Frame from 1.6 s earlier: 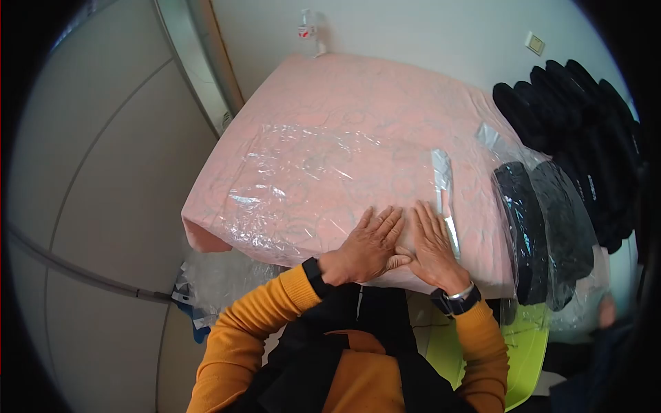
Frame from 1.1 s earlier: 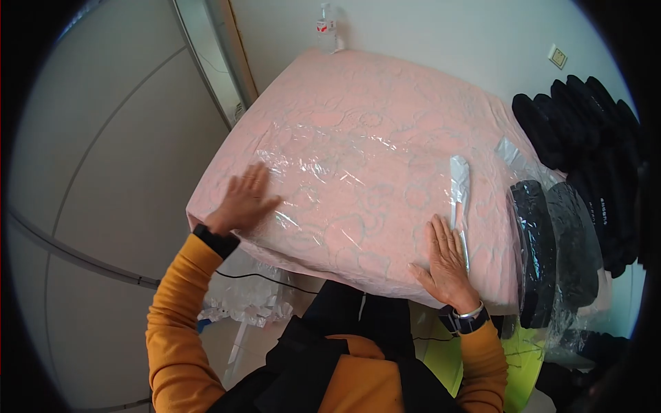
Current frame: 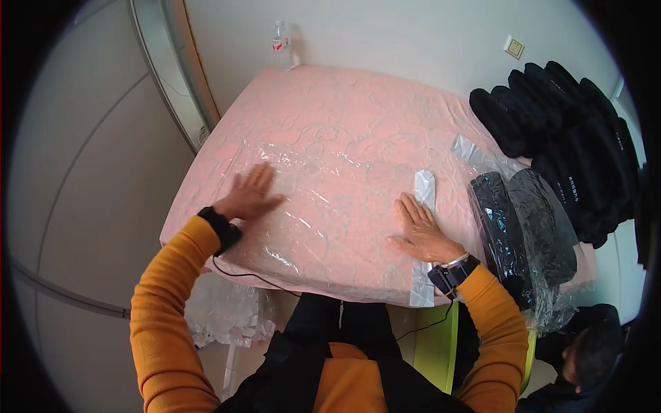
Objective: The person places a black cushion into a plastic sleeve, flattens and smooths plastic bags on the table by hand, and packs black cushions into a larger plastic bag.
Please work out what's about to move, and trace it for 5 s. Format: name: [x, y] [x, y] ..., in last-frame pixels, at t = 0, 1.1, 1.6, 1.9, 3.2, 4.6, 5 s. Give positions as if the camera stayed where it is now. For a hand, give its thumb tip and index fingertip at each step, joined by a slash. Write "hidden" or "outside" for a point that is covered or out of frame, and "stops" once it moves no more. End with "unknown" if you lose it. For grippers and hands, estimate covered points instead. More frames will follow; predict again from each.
clear plastic bag with white handle strip: [330, 219] [334, 197] [360, 180] [342, 183] [348, 223] [338, 231] [339, 248]
left hand: [282, 199]/[269, 169] [290, 165]/[277, 141] [291, 178]/[280, 149] [364, 264]/[363, 222] [328, 268]/[323, 225] [283, 241]/[270, 205] [301, 254]/[290, 209]
right hand: [391, 241]/[403, 201] [376, 204]/[386, 168] [395, 205]/[417, 190] [369, 258]/[376, 214] [384, 276]/[400, 231] unknown

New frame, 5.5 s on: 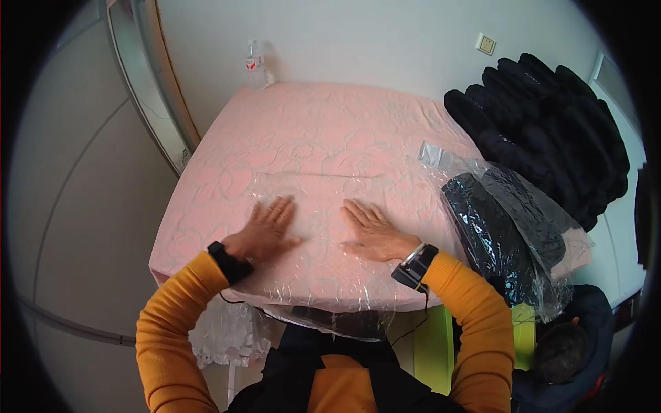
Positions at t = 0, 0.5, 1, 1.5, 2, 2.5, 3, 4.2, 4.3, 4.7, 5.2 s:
clear plastic bag with white handle strip: [320, 246] [316, 240] [341, 247] [319, 236] [313, 235] [304, 231] [324, 230] [318, 223] [323, 223] [322, 218] [330, 227]
left hand: [302, 244]/[293, 205] [255, 222]/[243, 196] [236, 318]/[227, 304] [185, 259]/[182, 238] [310, 338]/[301, 299] [293, 305]/[292, 290] [222, 218]/[232, 205] [313, 282]/[310, 249] [349, 298]/[338, 254] [285, 290]/[269, 246] [330, 334]/[333, 299]
right hand: [344, 248]/[347, 209] [365, 222]/[375, 192] [402, 205]/[421, 187] [413, 201]/[412, 201] [409, 209]/[408, 206] [403, 215]/[393, 213] [344, 361]/[337, 360] [367, 275]/[372, 245] [345, 288]/[345, 248] [369, 288]/[383, 242] [353, 301]/[350, 276]

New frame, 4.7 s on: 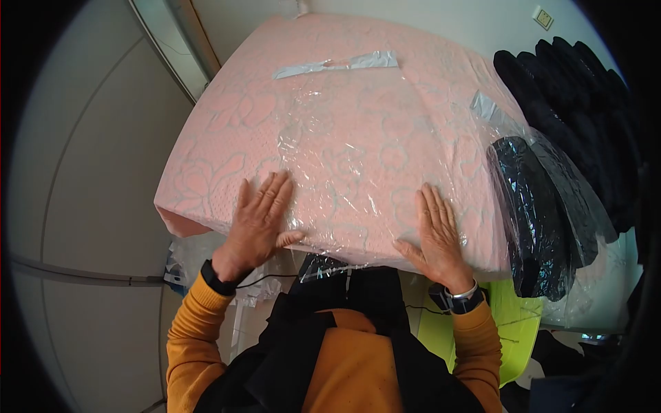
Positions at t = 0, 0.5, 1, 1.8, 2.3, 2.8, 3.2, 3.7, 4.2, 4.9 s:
clear plastic bag with white handle strip: [356, 153] [369, 161] [360, 143] [382, 145] [376, 139] [374, 152] [367, 170] [350, 170] [326, 166] [360, 164]
left hand: [304, 234]/[289, 181] [351, 294]/[361, 253] [381, 262]/[381, 219] [360, 220]/[356, 177] [349, 215]/[319, 167] [375, 320]/[385, 276] [293, 230]/[295, 194] [251, 198]/[242, 192] [212, 229]/[209, 229] [266, 228]/[270, 224]
right hand: [400, 243]/[424, 192] [381, 257]/[383, 227] [380, 252]/[378, 228] [361, 230]/[373, 188] [401, 223]/[426, 183] [406, 210]/[398, 189] [464, 193]/[451, 190] [462, 246]/[480, 210] [293, 280]/[293, 227] [409, 215]/[427, 180]

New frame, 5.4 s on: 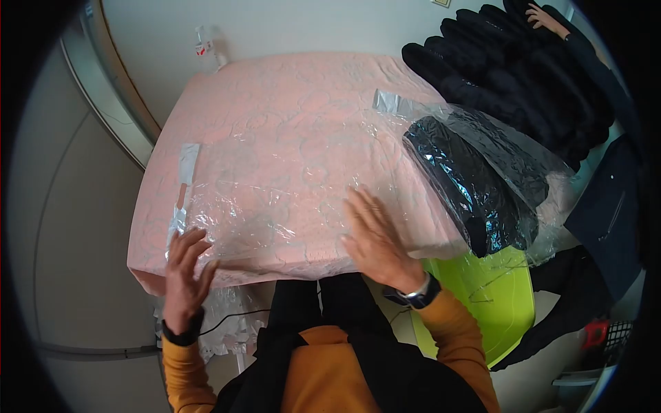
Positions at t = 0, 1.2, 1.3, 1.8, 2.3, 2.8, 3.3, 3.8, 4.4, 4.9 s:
clear plastic bag with white handle strip: [294, 196] [290, 195] [288, 193] [288, 193] [288, 193] [275, 180] [260, 174] [265, 180] [263, 195] [267, 188]
left hand: [214, 263]/[211, 247] [258, 238]/[240, 197] [309, 260]/[302, 213] [224, 220]/[210, 190] [288, 241]/[285, 201] [208, 196]/[193, 178] [268, 244]/[258, 228] [220, 235]/[202, 204] [297, 272]/[284, 227] [220, 241]/[201, 213]
right hand: [347, 237]/[351, 200] [327, 265]/[332, 210] [313, 271]/[311, 214] [322, 270]/[320, 216] [326, 272]/[320, 227] [336, 260]/[325, 228] [294, 253]/[292, 211] [314, 266]/[304, 222] [313, 269]/[308, 222] [329, 263]/[322, 226]

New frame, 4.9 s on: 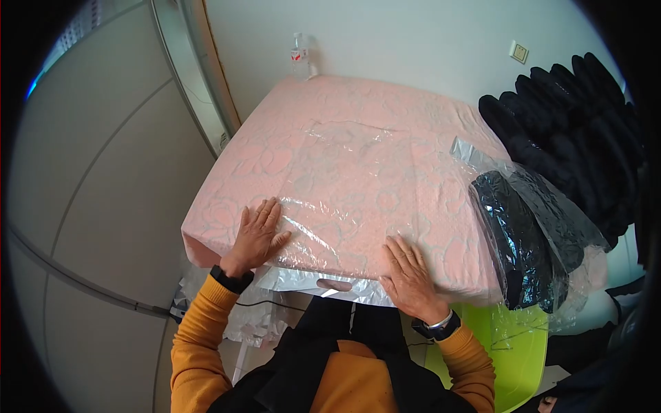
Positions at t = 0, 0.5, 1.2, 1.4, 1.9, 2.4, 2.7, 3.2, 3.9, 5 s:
clear plastic bag with white handle strip: [346, 201] [370, 201] [318, 202] [318, 200] [319, 206] [352, 204] [369, 208] stops
bunch of black cushions in plastic sleeves: [527, 234] [527, 234] [527, 234] [527, 234] [527, 234] [527, 234] [527, 234] [527, 234] [522, 251] [501, 263]
left hand: [288, 235]/[276, 206] [333, 265]/[324, 242] [367, 249]/[362, 221] [331, 256]/[321, 218] [271, 221]/[252, 192] [305, 227]/[300, 190] [276, 213]/[263, 183] [356, 229]/[358, 174] [512, 227]/[494, 223] [481, 239]/[471, 223]
right hand: [383, 281]/[387, 247] [347, 301]/[339, 272] [369, 268]/[380, 229] [366, 278]/[380, 231] [373, 263]/[384, 224] [366, 272]/[371, 235] [364, 272]/[370, 236] [621, 232]/[626, 213] [583, 252]/[580, 249] [566, 238]/[573, 216]

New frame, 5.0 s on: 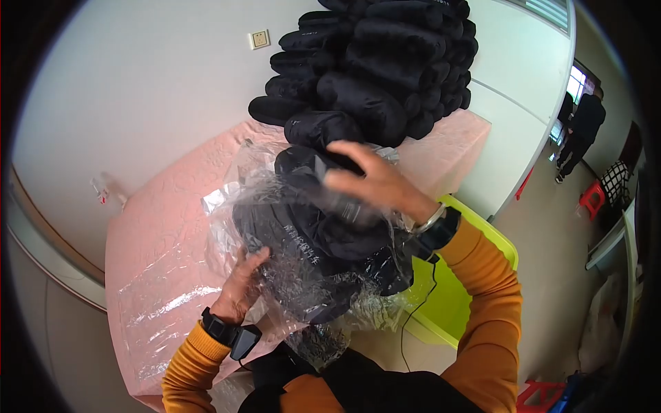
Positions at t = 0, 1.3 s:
bunch of black cushions in plastic sleeves: [320, 243] [389, 292]
left hand: [268, 252]/[263, 240] [405, 315]/[369, 248]
right hand: [333, 180]/[333, 149] [435, 319]/[447, 253]

